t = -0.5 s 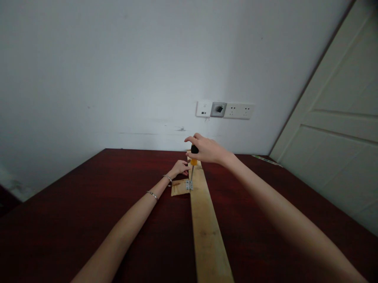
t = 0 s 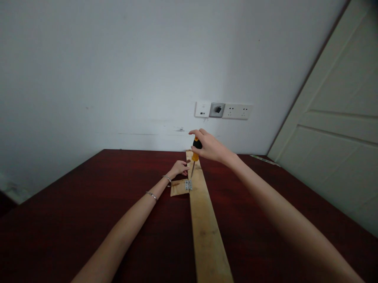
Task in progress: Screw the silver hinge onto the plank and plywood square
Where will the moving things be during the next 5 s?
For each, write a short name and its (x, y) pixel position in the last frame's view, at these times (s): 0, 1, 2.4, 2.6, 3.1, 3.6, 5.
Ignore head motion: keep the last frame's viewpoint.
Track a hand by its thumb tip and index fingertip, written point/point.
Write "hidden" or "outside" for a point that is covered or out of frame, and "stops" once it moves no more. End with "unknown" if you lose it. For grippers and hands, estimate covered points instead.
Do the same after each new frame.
yellow and black screwdriver: (195, 158) (220, 188) stops
long silver screw: (191, 184) (191, 185) hidden hidden hidden (191, 183) (190, 171)
left hand: (191, 168)/(191, 169) (188, 185)/(191, 181) (189, 183)/(188, 183) (190, 183)/(188, 184) (188, 183)/(189, 182) (187, 183)/(190, 182) (191, 173)/(191, 172)
right hand: (194, 147)/(189, 135) (211, 174)/(211, 170) (205, 173)/(207, 167) (203, 174)/(205, 164) (201, 175)/(204, 165) (202, 175)/(204, 165) (206, 166)/(205, 158)

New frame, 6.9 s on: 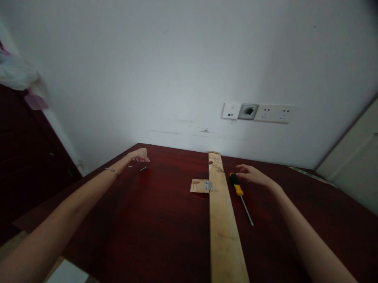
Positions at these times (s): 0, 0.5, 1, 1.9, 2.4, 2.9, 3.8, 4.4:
yellow and black screwdriver: (240, 194) (241, 194) (241, 193) (221, 163) (219, 164) stops
left hand: (153, 164)/(146, 162) (191, 159)/(186, 161) (206, 167)/(206, 165) (202, 171)/(201, 172) stops
right hand: (237, 173)/(236, 168) (232, 183)/(234, 171) (235, 185)/(234, 173) (222, 159)/(236, 140) (219, 161)/(230, 142) (218, 162)/(228, 142) (216, 163)/(225, 142) (215, 150)/(217, 147)

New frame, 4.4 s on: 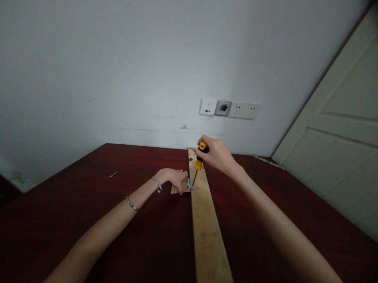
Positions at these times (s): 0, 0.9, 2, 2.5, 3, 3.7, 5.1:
right hand: (195, 149)/(197, 145) (192, 157)/(188, 149) (190, 156)/(187, 148) (192, 158)/(187, 149) (190, 155)/(188, 150) (192, 157)/(188, 148) (197, 154)/(192, 138)

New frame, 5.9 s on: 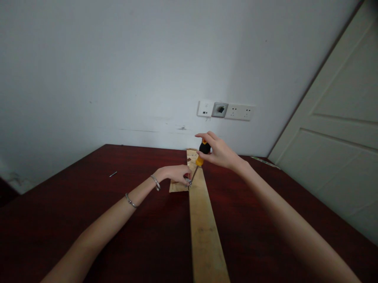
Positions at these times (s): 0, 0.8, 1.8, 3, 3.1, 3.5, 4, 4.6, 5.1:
yellow and black screwdriver: (199, 162) (218, 169) (213, 188) (214, 191) stops
long silver screw: (191, 183) (191, 183) (191, 183) (191, 183) (191, 183) (191, 184) (191, 183) (191, 182) (194, 170)
left hand: (188, 185)/(190, 182) (186, 187)/(188, 185) (179, 187)/(182, 176) (181, 199)/(186, 180) (181, 199)/(185, 179) (180, 198)/(185, 179) (180, 197)/(183, 183) (181, 197)/(182, 183) (181, 196)/(186, 179)
right hand: (200, 152)/(194, 138) (216, 155)/(213, 141) (206, 177)/(207, 169) (195, 184)/(192, 184) (194, 185)/(192, 186) (193, 187)/(191, 187) (193, 186)/(191, 187) (193, 186)/(191, 186) (195, 173)/(195, 173)

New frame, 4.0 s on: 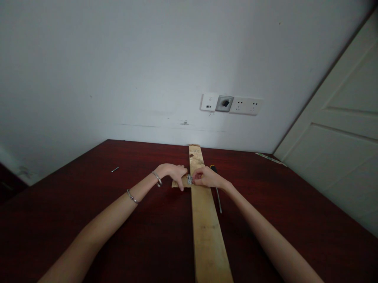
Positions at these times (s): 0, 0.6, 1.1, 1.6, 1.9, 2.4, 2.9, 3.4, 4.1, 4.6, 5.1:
long silver screw: (193, 179) (193, 178) (196, 167) (199, 162) (198, 160) (150, 147) (118, 164) (115, 166) stops
left hand: (182, 193)/(185, 179) (183, 193)/(184, 179) (183, 192)/(188, 175) (197, 167)/(199, 167) (198, 163)/(198, 166) (149, 149)/(149, 152) (116, 163)/(116, 165) (116, 166)/(114, 168) (143, 151)/(142, 145) (182, 193)/(186, 170) (184, 191)/(188, 176)
right hand: (195, 182)/(193, 183) (195, 182)/(193, 182) (197, 169)/(197, 169) (199, 162)/(199, 163) (200, 161)/(199, 161) (213, 152)/(212, 150) (218, 156)/(216, 154) (216, 159)/(213, 159) (215, 166)/(215, 157) (210, 175)/(211, 161) (210, 176)/(209, 167)

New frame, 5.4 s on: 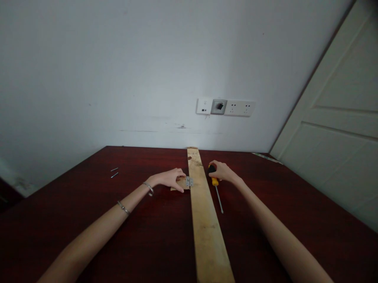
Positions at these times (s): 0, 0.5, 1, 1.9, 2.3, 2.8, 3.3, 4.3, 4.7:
yellow and black screwdriver: (216, 185) (203, 154) (189, 154) stops
right hand: (210, 175)/(209, 166) (205, 145)/(213, 129) (190, 149)/(194, 133) stops

